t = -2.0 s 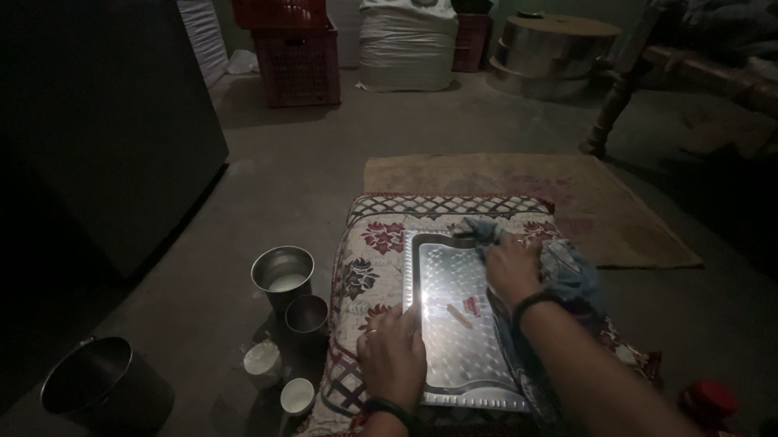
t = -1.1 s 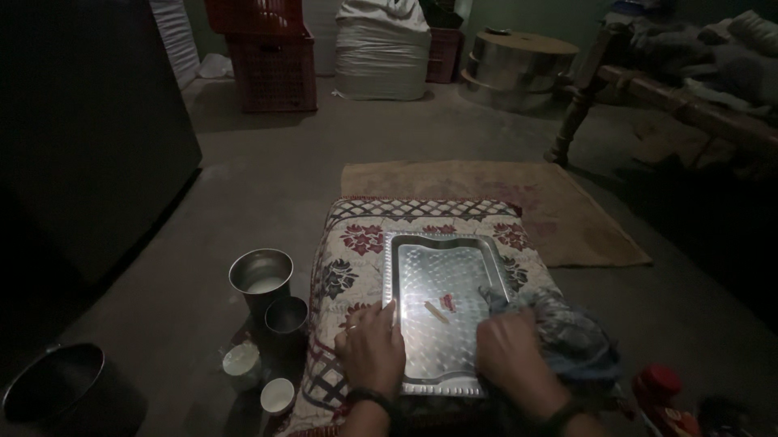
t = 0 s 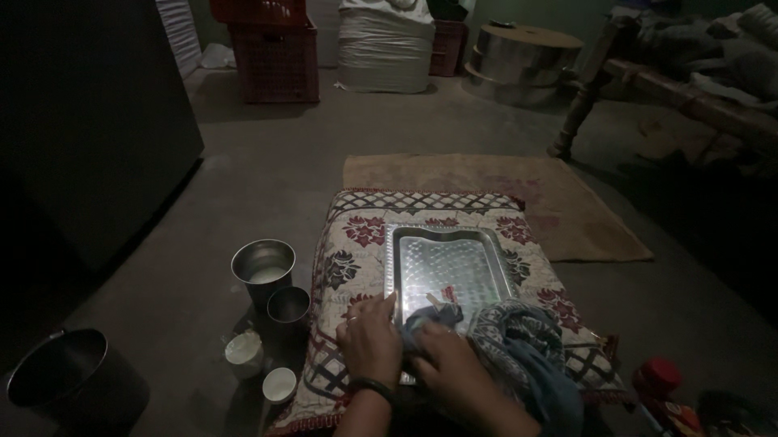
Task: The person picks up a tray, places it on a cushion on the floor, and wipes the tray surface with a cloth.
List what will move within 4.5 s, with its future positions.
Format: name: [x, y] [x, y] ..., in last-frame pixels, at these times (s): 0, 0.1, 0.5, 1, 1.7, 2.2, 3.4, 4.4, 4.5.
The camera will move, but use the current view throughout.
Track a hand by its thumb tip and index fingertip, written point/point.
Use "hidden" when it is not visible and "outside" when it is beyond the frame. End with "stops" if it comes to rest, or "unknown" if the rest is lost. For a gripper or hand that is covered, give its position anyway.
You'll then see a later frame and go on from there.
blue patterned cloth: [508, 346] [511, 343] [495, 310] [490, 291] [507, 298] [514, 309] [560, 360] [505, 325] [512, 300]
left hand: [389, 321]/[393, 297] [387, 318]/[393, 298] [396, 318]/[387, 291] [396, 323]/[391, 293] [393, 323]/[387, 295] [394, 324]/[388, 295] [394, 320]/[388, 298] [422, 306]/[409, 289] [455, 318]/[452, 288]
right hand: [414, 363]/[415, 351] [416, 350]/[413, 328] [402, 297]/[400, 291] [397, 259]/[397, 246] [451, 247]/[447, 245] [463, 261]/[465, 264] [441, 351]/[447, 353] [542, 232]/[519, 234] [563, 226]/[550, 219]

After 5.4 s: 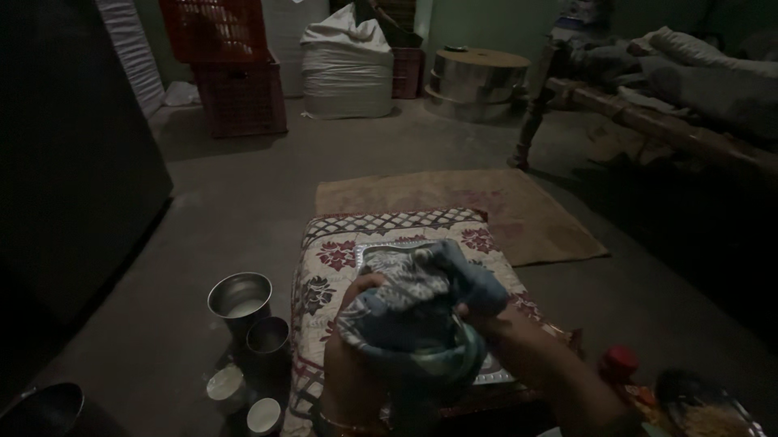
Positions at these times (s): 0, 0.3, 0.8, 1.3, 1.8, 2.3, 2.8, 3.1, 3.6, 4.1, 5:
blue patterned cloth: [419, 316] [438, 333] [569, 285] outside hidden outside outside outside hidden hidden hidden
left hand: [362, 300]/[385, 280] [374, 294]/[415, 290] [483, 281]/[491, 246] outside outside outside outside outside [585, 323]/[566, 257] [403, 344]/[378, 298] [371, 332]/[355, 309]
right hand: [459, 306]/[453, 281] [467, 395]/[453, 341] [522, 321]/[526, 278] outside unknown

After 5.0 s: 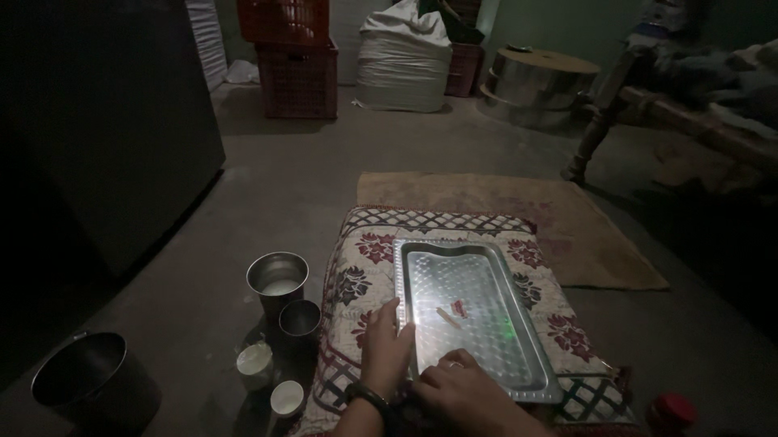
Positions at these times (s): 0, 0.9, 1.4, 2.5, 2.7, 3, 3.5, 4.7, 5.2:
steel rectangular tray: [463, 316] [488, 301] [476, 304] [455, 317] stops
left hand: [410, 323]/[396, 297] [415, 336]/[400, 306] [408, 329]/[393, 305] [397, 325]/[374, 295] [397, 324]/[374, 289] [397, 325]/[375, 291] [400, 329]/[378, 296] stops
right hand: [427, 405]/[417, 390] [458, 348]/[457, 327] [459, 346]/[451, 326] [543, 332]/[551, 315] [548, 339]/[558, 321] [548, 338]/[558, 323] [548, 338]/[556, 324] [548, 335]/[554, 320] [538, 332]/[553, 313]

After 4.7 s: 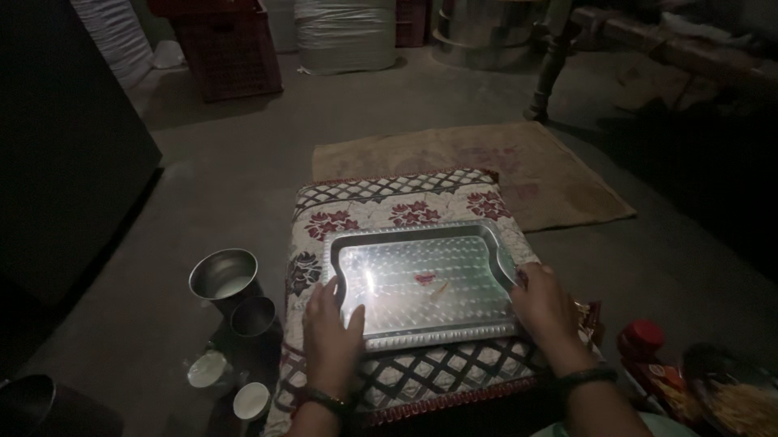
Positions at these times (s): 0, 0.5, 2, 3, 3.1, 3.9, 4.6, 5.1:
red Nescafe coffee jar: [639, 342] [639, 342] [639, 342] [658, 347] [656, 352] [652, 343] [568, 265] [445, 292]
left hand: [362, 309]/[334, 278] [366, 314]/[340, 280] [399, 331]/[377, 281] [659, 348]/[648, 289] [666, 352]/[657, 297] [679, 336]/[666, 296] [513, 319]/[511, 260] [457, 345]/[415, 272]
right hand: [517, 287]/[523, 271] [506, 287]/[520, 264] [508, 289]/[525, 264] [650, 322]/[664, 320] [649, 322]/[665, 320] [636, 330]/[649, 324] [548, 277]/[575, 240] [455, 286]/[440, 268]

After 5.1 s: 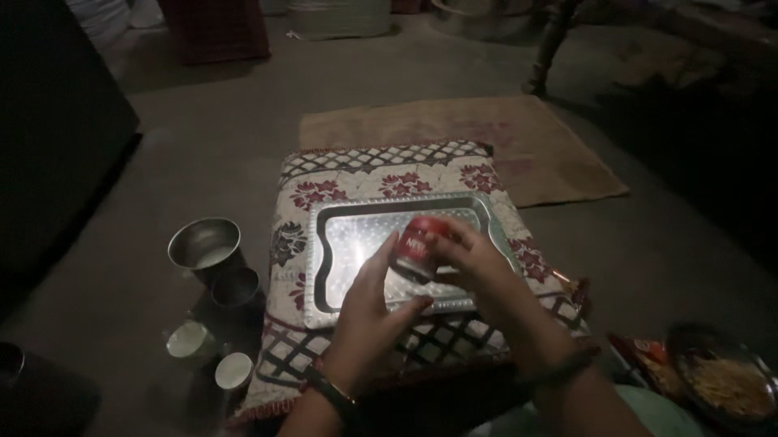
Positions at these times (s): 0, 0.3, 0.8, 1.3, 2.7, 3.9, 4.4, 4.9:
red Nescafe coffee jar: [419, 248] [421, 267] [409, 267] [401, 258] [403, 257] [412, 245] stops
left hand: [431, 302]/[392, 230] [428, 307]/[399, 235] [410, 306]/[392, 237] [412, 290]/[376, 234] [396, 293]/[370, 229] [411, 290]/[394, 239] [409, 280]/[393, 237] [408, 282]/[393, 238]
right hand: [431, 243]/[419, 228] [432, 256]/[428, 251] [424, 269]/[421, 247] [421, 285]/[415, 237] [418, 291]/[419, 225] [421, 279]/[430, 220] [422, 283]/[431, 222] [425, 286]/[428, 221]

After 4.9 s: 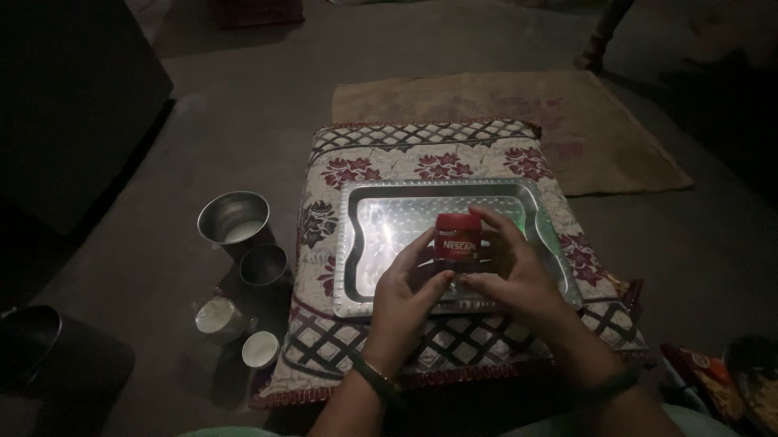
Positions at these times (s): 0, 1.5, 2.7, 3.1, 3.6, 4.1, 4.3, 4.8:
red Nescafe coffee jar: [458, 243] [449, 247] [437, 249] stops
left hand: [450, 277]/[434, 228] [453, 283]/[428, 227] [415, 271]/[440, 243] [404, 268]/[435, 246] [421, 275]/[423, 231] [426, 274]/[411, 227] [429, 274]/[414, 223] [435, 280]/[417, 227]
right hand: [467, 282]/[474, 211] [449, 286]/[465, 211] [444, 289]/[467, 214] [441, 293]/[463, 215] [441, 290]/[462, 214] [446, 286]/[463, 213] stops

